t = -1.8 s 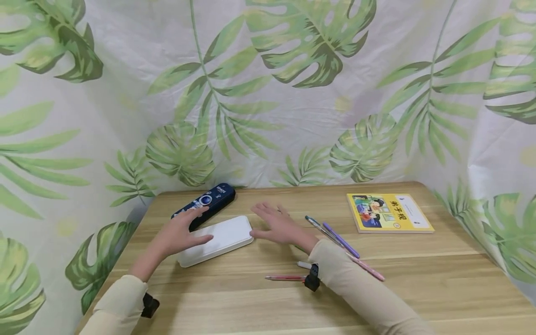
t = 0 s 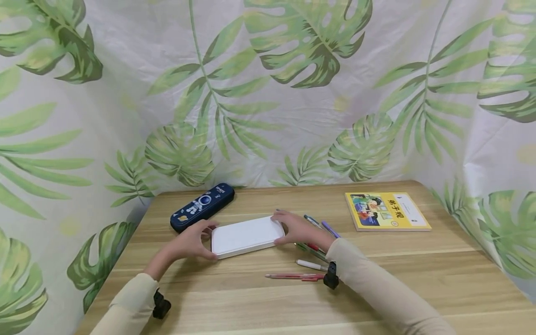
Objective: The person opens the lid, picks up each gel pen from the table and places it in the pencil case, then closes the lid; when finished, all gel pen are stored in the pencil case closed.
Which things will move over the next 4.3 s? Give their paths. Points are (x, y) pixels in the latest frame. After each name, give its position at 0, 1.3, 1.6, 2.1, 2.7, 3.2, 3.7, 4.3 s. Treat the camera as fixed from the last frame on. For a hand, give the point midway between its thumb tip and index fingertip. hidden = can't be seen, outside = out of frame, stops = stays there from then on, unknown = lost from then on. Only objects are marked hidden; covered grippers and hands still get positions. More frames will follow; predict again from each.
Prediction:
left hand: (210, 239) (222, 235) stops

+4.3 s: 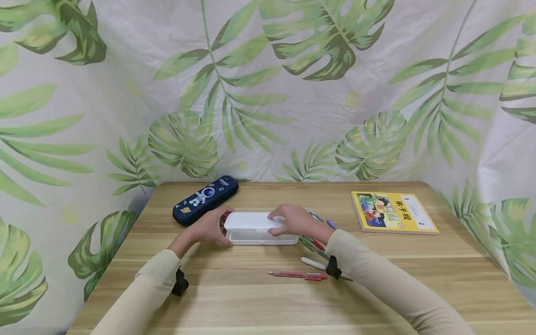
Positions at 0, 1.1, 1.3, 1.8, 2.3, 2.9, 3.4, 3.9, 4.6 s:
white gel pen: (319, 266) (319, 266) (319, 266) (319, 266) (319, 266) (319, 266) (319, 266) (319, 266) (329, 271)
right hand: (259, 224) (265, 198) (267, 196) (267, 191) (267, 188) (277, 190) (306, 201) (312, 234) (306, 261)

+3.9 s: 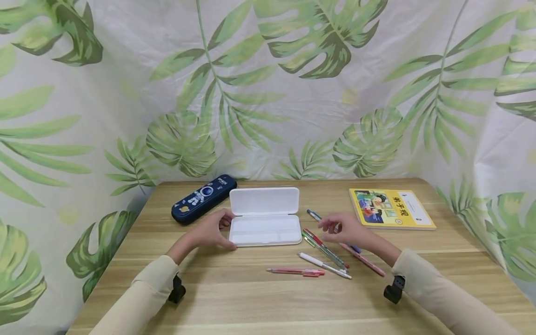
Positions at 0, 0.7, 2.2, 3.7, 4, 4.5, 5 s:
white gel pen: (324, 265) (323, 265) (320, 252) (271, 210) (267, 214) (266, 219) (268, 223)
right hand: (310, 231) (304, 258) (297, 246) (256, 206) (252, 211) (252, 219) (253, 219)

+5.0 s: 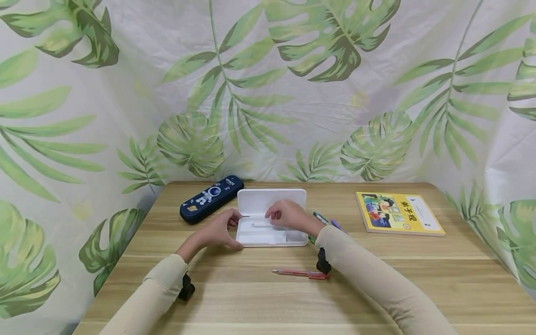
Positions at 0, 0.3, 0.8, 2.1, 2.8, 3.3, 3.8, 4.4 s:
red translucent gel pen: (301, 274) (301, 274) (301, 274) (301, 273) (301, 272) (302, 267) (299, 240) (292, 216)
right hand: (260, 220) (261, 217) (274, 223) (305, 274) (304, 269) (303, 263) (302, 239) (294, 218)

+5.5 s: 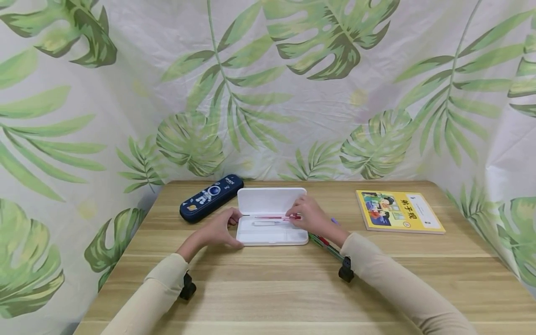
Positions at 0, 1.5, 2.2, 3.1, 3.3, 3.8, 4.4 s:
purple gel pen: (335, 221) (335, 221) (335, 221) (335, 221) (335, 221) (335, 221) (351, 231)
right hand: (278, 217) (276, 219) (286, 216) (327, 222) (334, 228) (343, 242) (344, 234)

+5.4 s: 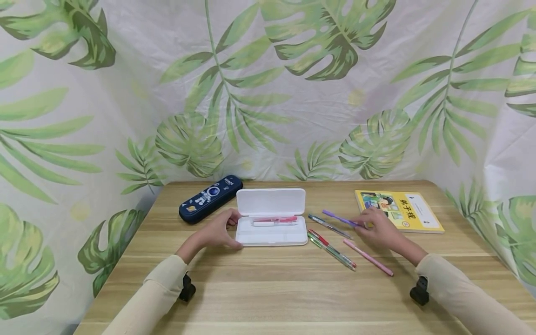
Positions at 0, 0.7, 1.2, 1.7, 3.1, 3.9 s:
purple gel pen: (345, 221) (322, 213) (295, 218) (277, 222) (274, 226) (274, 227)
right hand: (342, 224) (321, 217) (294, 220) (280, 221) (271, 225) (284, 221)

